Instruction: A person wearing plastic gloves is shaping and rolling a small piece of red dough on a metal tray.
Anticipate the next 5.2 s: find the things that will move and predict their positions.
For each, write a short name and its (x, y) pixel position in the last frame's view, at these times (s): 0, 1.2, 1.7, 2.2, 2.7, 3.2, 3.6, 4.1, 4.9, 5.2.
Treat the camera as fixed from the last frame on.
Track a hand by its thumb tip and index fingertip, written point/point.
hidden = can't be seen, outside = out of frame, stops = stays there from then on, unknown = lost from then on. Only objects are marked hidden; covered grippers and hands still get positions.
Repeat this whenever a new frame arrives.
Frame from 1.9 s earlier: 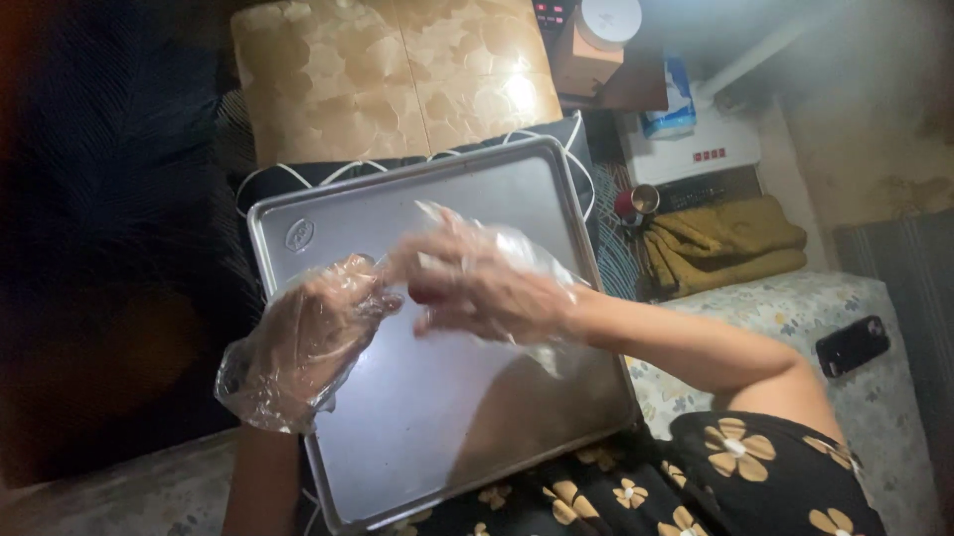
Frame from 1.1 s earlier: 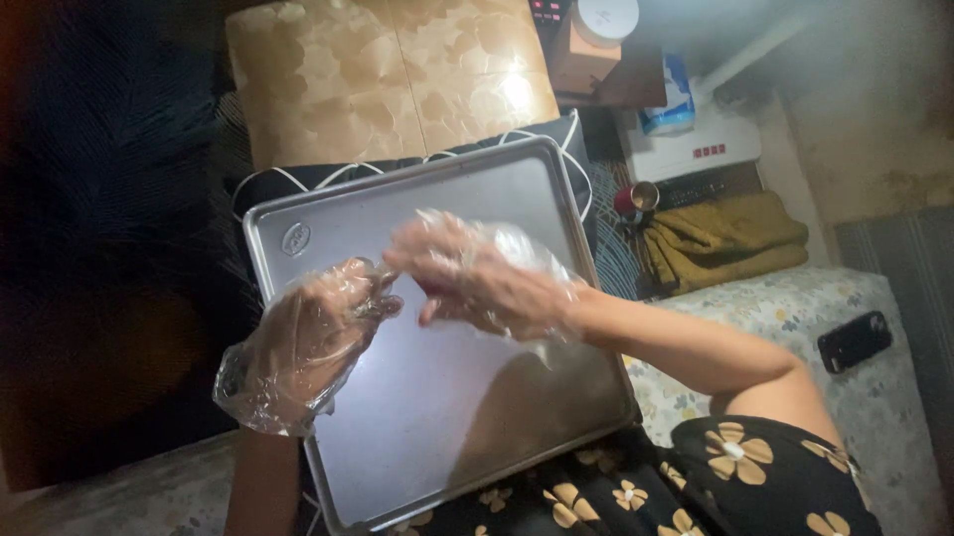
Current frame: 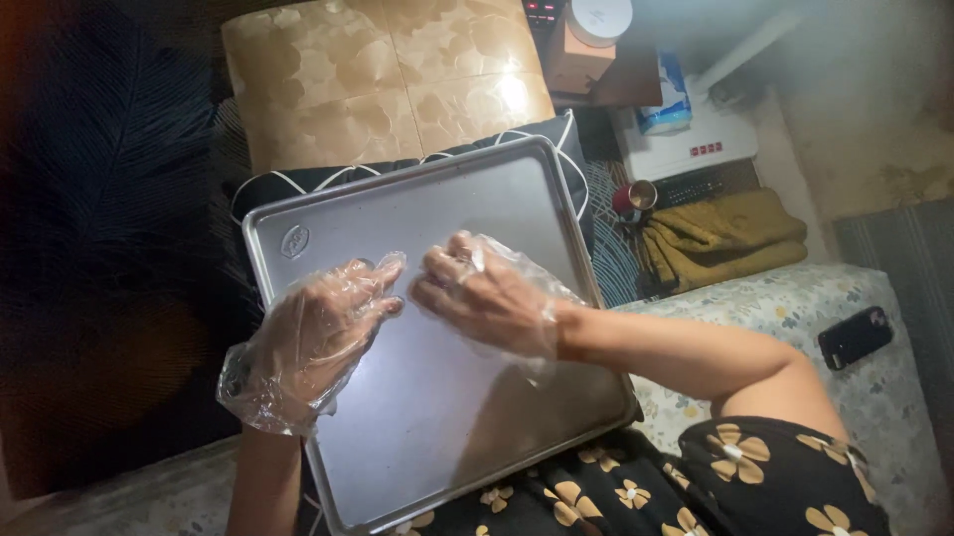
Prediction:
small piece of red dough: hidden (420, 280) (444, 291) (463, 300) (428, 285) (454, 318) (448, 312) (455, 320) (462, 308) (449, 323)
left hand: (395, 306)/(390, 288) (388, 301)/(378, 282) (399, 305)/(390, 278) (408, 299)/(389, 284) (404, 298)/(389, 291) (378, 296)/(364, 277) (262, 228)/(256, 193) (267, 243)/(270, 208) (262, 238)/(264, 206) (266, 239)/(264, 213)
right hand: (437, 302)/(414, 294) (417, 294)/(380, 278) (413, 303)/(410, 287) (452, 317)/(451, 308) (413, 311)/(389, 287) (441, 368)/(415, 333) (436, 318)/(407, 302) (428, 318)/(398, 297) (481, 279)/(449, 255) (446, 340)/(417, 312)

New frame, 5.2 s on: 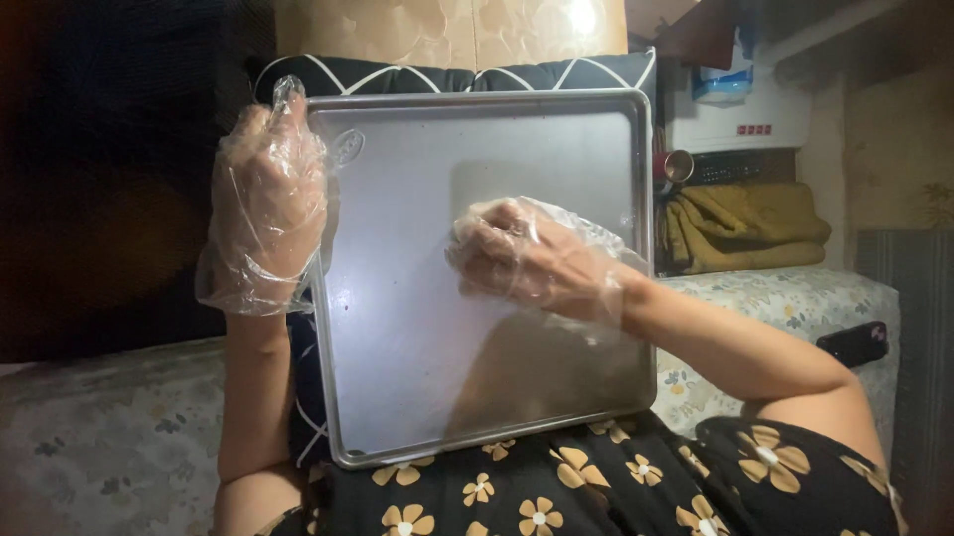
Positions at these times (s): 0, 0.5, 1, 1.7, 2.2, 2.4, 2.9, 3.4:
small piece of red dough: (483, 262) (492, 273) (481, 250) (474, 284) (468, 312) (487, 278) (372, 167) (434, 351)
right hand: (477, 280)/(453, 244) (493, 324)/(454, 226) (459, 295)/(451, 263) (461, 308)/(420, 255) (470, 318)/(428, 277) (464, 319)/(417, 272) (374, 198)/(348, 162) (418, 362)/(398, 342)

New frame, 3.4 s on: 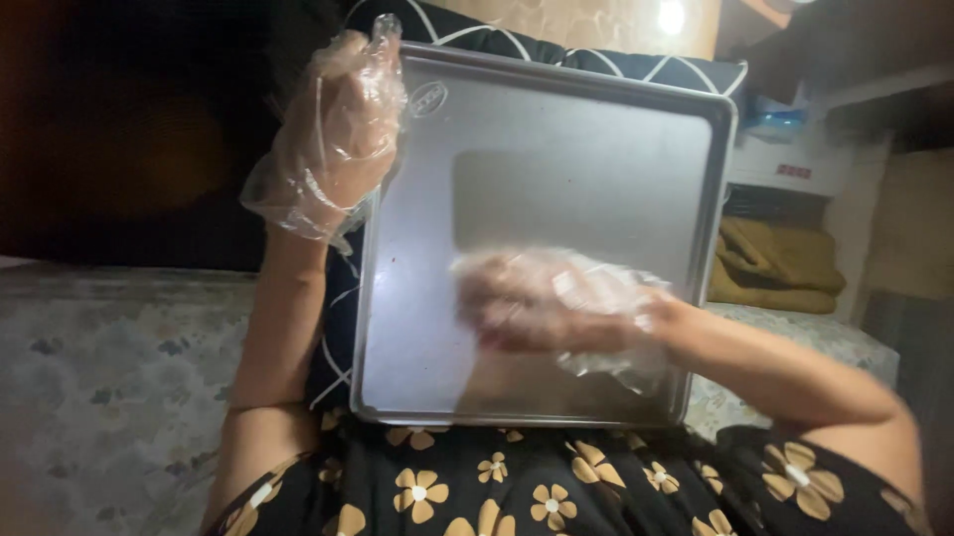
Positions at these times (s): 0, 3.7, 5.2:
small piece of red dough: (489, 319) (556, 269) hidden
left hand: (383, 70)/(388, 37) (388, 75)/(408, 34) (395, 78)/(405, 37)
right hand: (477, 327)/(456, 304) (527, 288)/(536, 250) (550, 291)/(526, 241)

